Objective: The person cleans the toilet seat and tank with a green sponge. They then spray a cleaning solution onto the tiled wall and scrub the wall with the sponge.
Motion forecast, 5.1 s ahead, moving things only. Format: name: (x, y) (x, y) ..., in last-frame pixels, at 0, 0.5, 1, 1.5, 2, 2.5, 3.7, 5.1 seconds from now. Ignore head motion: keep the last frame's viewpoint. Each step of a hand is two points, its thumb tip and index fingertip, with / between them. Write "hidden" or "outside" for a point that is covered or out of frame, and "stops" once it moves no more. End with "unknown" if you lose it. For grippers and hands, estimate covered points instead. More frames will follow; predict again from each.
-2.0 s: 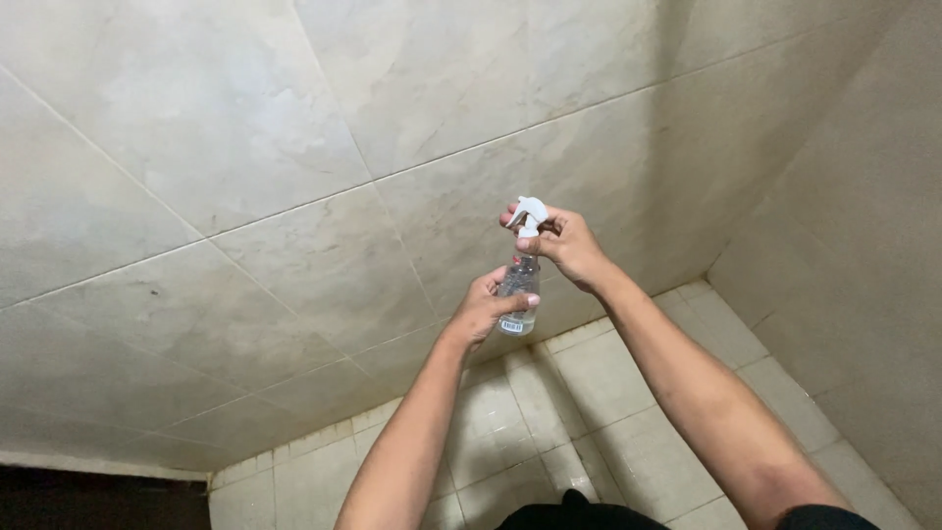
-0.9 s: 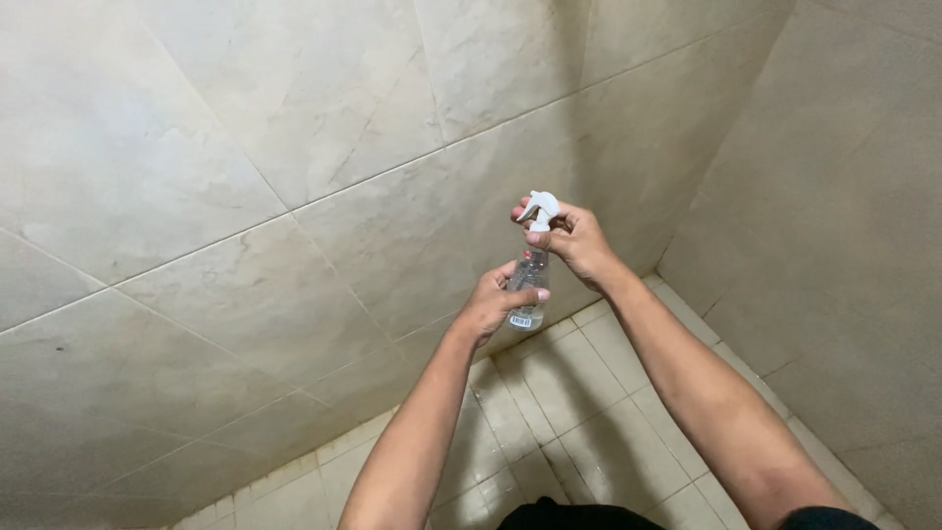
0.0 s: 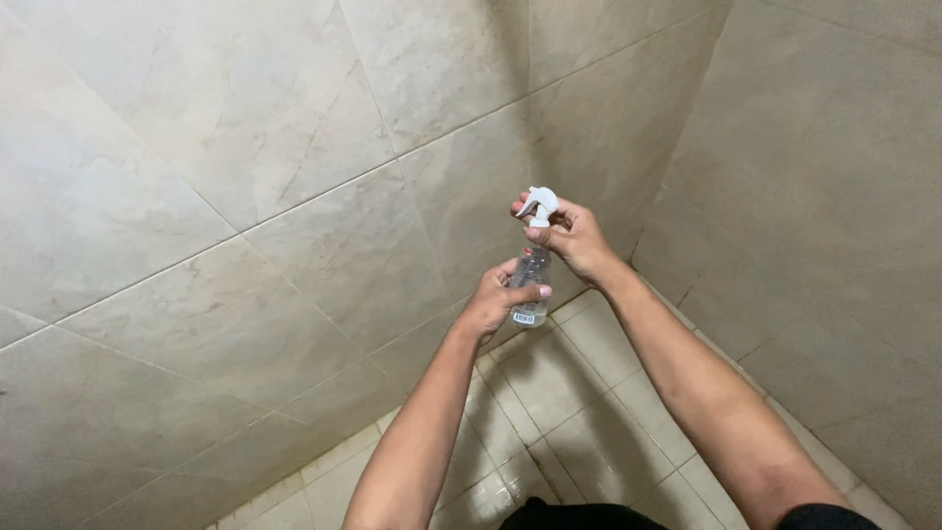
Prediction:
clear spray bottle with white trigger: (533, 268) (542, 260) (542, 255) (541, 247) (549, 246) (530, 248) (255, 373) (536, 356)
left hand: (547, 291)/(545, 270) (555, 286)/(552, 264) (556, 281)/(555, 258) (554, 275)/(554, 252) (560, 274)/(561, 253) (542, 275)/(542, 251) (283, 389)/(276, 361) (543, 389)/(550, 367)
right hand: (529, 231)/(525, 197) (537, 223)/(533, 194) (540, 217)/(539, 183) (542, 213)/(543, 182) (547, 208)/(551, 174) (527, 210)/(528, 178) (220, 343)/(198, 310) (532, 317)/(539, 268)

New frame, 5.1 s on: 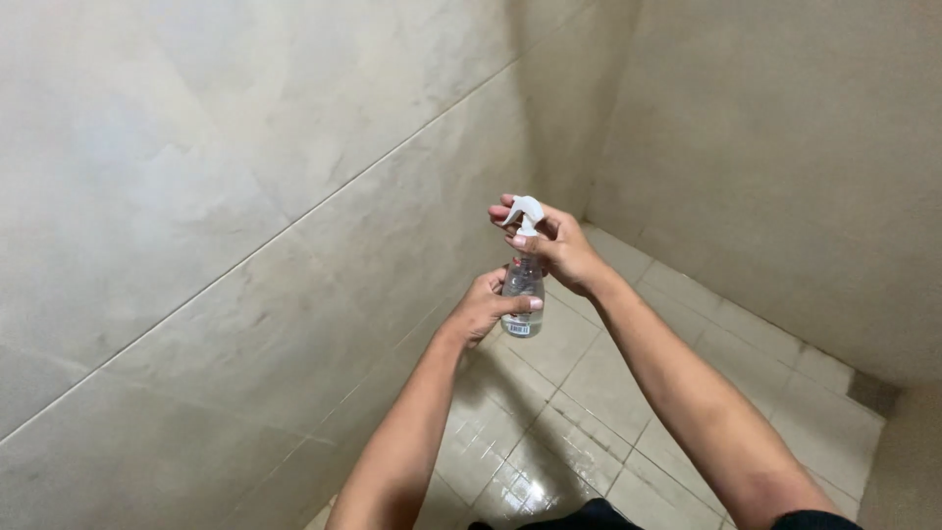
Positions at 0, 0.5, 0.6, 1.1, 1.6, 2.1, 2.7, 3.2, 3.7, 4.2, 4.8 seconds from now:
clear spray bottle with white trigger: (524, 277) (722, 259) (750, 261) outside outside outside outside outside outside outside outside
left hand: (537, 304)/(533, 287) (707, 296)/(713, 279) (732, 302)/(741, 283) (907, 389)/(932, 378) outside outside outside outside outside outside outside
right hand: (516, 240)/(504, 199) (713, 222)/(711, 184) (739, 226)/(739, 187) outside outside outside outside outside outside outside outside

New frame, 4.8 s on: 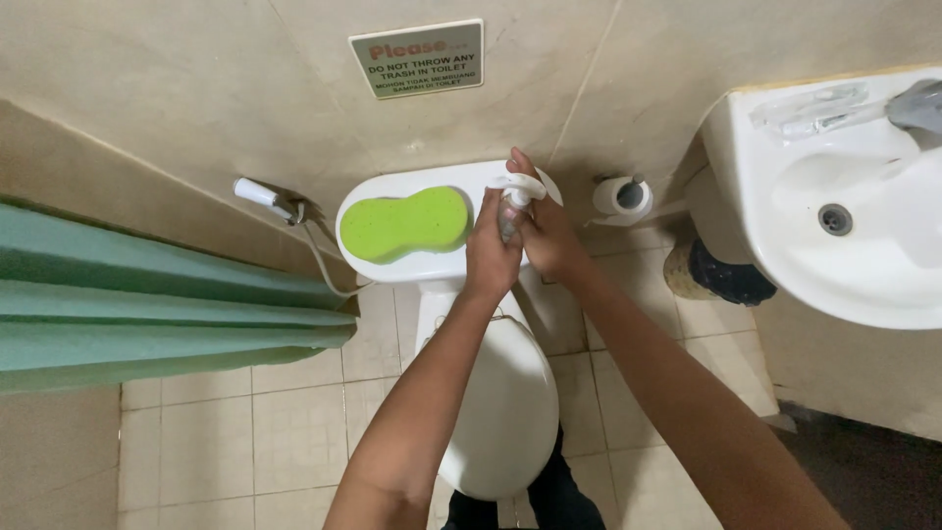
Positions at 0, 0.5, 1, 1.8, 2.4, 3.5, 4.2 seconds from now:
clear spray bottle with white trigger: (512, 215) (508, 249) (509, 225) stops
green sponge: (405, 224) (405, 224) (405, 224) (405, 224) (405, 224) (417, 232) (360, 270)
left hand: (516, 229)/(496, 184) (515, 275)/(475, 226) (380, 315)/(341, 267) (359, 328)/(316, 274) (403, 271)/(369, 218) (423, 265)/(387, 213) (374, 304)/(325, 245)
right hand: (510, 210)/(515, 154) (521, 256)/(549, 212) (457, 304)/(471, 239) (418, 312)/(433, 238) (438, 264)/(435, 202) (446, 263)/(433, 203) (406, 280)/(367, 232)

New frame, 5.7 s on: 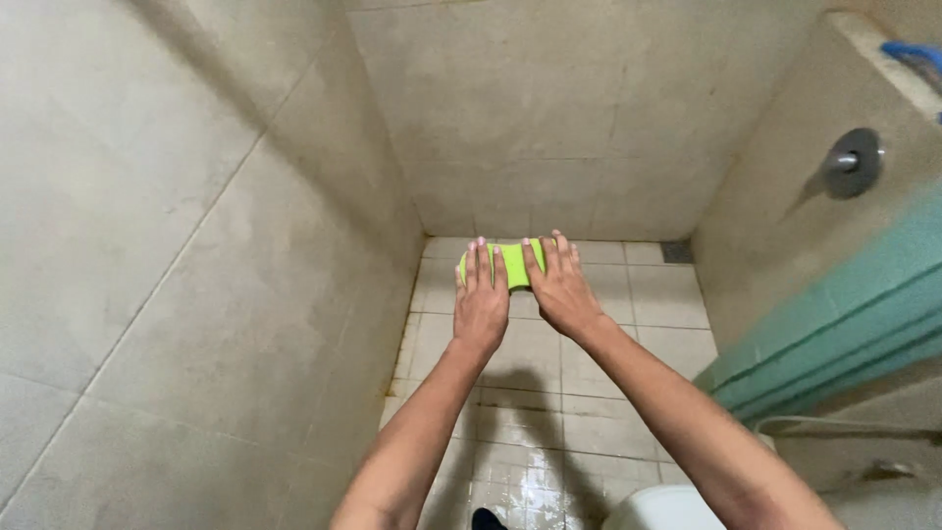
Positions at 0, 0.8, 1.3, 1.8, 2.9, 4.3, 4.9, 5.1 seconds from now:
green sponge: (512, 265) (298, 299) (177, 403) (32, 442) outside outside (93, 397) (68, 390)
left hand: (495, 292)/(494, 251) (297, 324)/(265, 295) (193, 437)/(126, 423) (64, 485)/outside outside (37, 401)/outside (126, 457)/(65, 410) (100, 456)/(27, 402)
right hand: (546, 280)/(529, 241) (335, 294)/(297, 269) (231, 373)/(155, 372) (113, 394)/(4, 406) outside (52, 362)/outside (151, 383)/(87, 378) (137, 365)/(69, 367)

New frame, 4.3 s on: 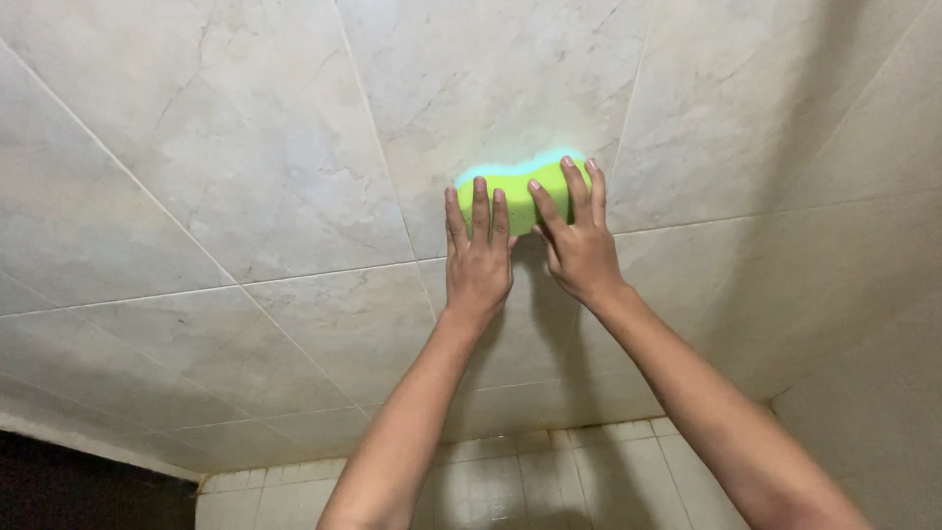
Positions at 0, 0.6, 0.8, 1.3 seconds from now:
green sponge: (521, 199) (527, 259) (526, 244) (547, 169)
left hand: (513, 236)/(501, 191) (497, 302)/(513, 252) (493, 287)/(509, 231) (541, 208)/(525, 142)
right hand: (540, 225)/(527, 185) (551, 284)/(538, 248) (559, 267)/(541, 235) (559, 196)/(559, 139)

